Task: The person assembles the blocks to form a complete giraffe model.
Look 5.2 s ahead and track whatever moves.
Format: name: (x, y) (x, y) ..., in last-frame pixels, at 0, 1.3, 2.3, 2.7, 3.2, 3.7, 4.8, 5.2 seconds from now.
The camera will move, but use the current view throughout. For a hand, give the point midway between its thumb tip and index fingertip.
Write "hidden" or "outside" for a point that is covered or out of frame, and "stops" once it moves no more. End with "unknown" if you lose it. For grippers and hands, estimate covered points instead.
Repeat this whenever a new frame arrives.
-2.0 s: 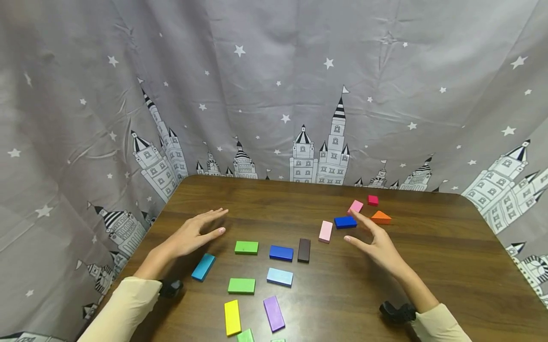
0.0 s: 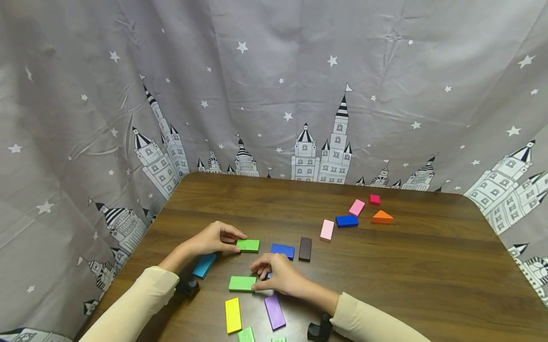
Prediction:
green rectangular block: (242, 283) (242, 281) (244, 271) (244, 268) stops
left hand: (233, 243) (232, 248) (232, 252) stops
right hand: (242, 279) (240, 282) (242, 273) (243, 269) (242, 270) (244, 267) (255, 255) (269, 246)

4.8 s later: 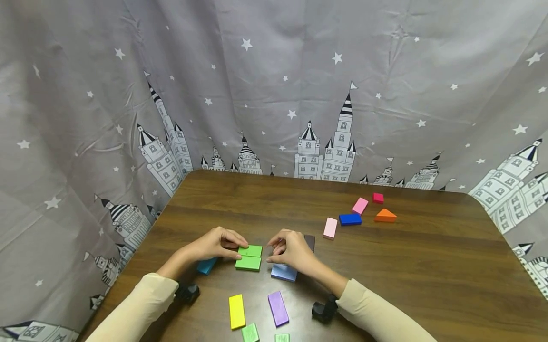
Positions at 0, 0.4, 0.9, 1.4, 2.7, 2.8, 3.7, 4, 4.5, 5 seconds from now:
dark blue rectangular block: (288, 249) (288, 249) (286, 249) (285, 249) (273, 253) stops
right hand: (259, 252) (273, 244) (277, 247) (278, 249) (266, 254) (266, 254) (269, 251) (276, 253) (279, 266) (280, 275)

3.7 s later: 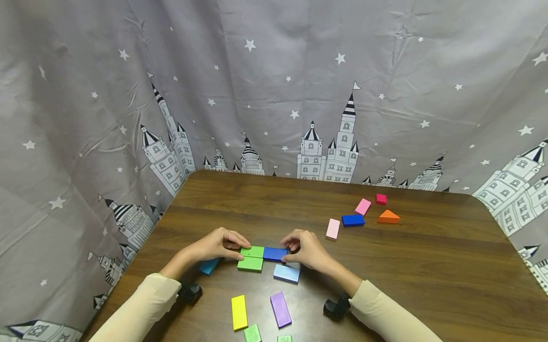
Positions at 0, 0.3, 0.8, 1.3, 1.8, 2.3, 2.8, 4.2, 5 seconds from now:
light blue rectangular block: (287, 273) (287, 273) (287, 273) (287, 274) (286, 274) (278, 270) (275, 266) stops
right hand: (272, 252) (278, 254) (282, 267) (282, 276) (283, 276) (275, 272) (271, 269) (272, 258) (274, 251)

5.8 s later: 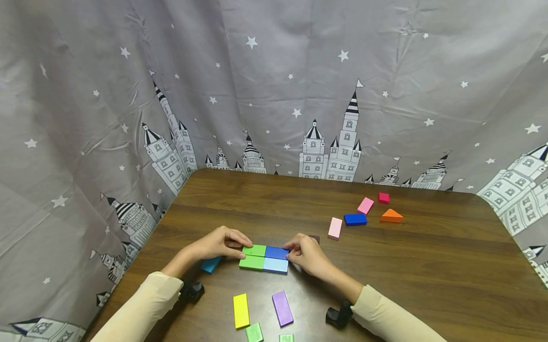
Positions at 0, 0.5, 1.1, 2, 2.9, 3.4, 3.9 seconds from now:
left hand: (239, 251) (239, 251) (239, 251) (227, 244) (227, 285) (232, 304) (234, 308)

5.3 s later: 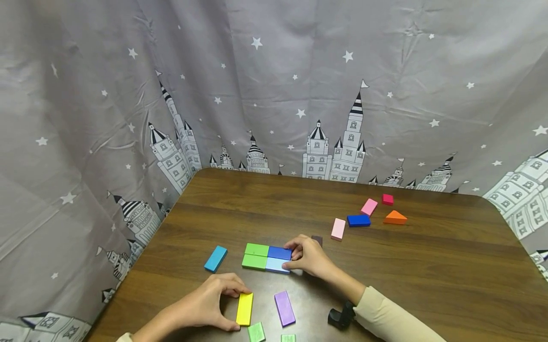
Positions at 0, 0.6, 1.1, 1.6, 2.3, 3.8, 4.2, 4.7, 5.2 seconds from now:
yellow rectangular block: (245, 309) (245, 286) (244, 284) stops
left hand: (238, 307) (237, 285) (236, 284) (234, 283) (232, 282) (239, 255) stops

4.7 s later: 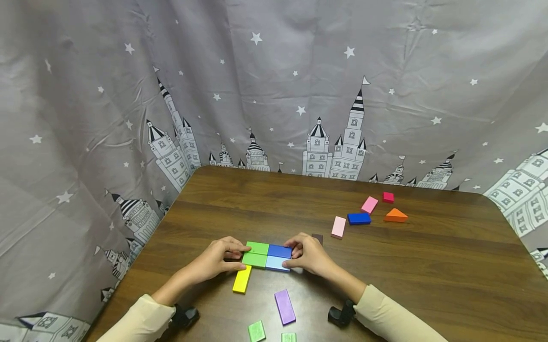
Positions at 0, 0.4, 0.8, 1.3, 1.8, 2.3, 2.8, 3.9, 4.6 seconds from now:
purple rectangular block: (285, 307) (285, 307) (285, 307) (285, 307) (285, 307) (285, 308) (285, 308) (284, 290) (283, 286)
right hand: (273, 255) (274, 255) (276, 252) (277, 276) (277, 299) (276, 304) (276, 306) (274, 290) (273, 287)

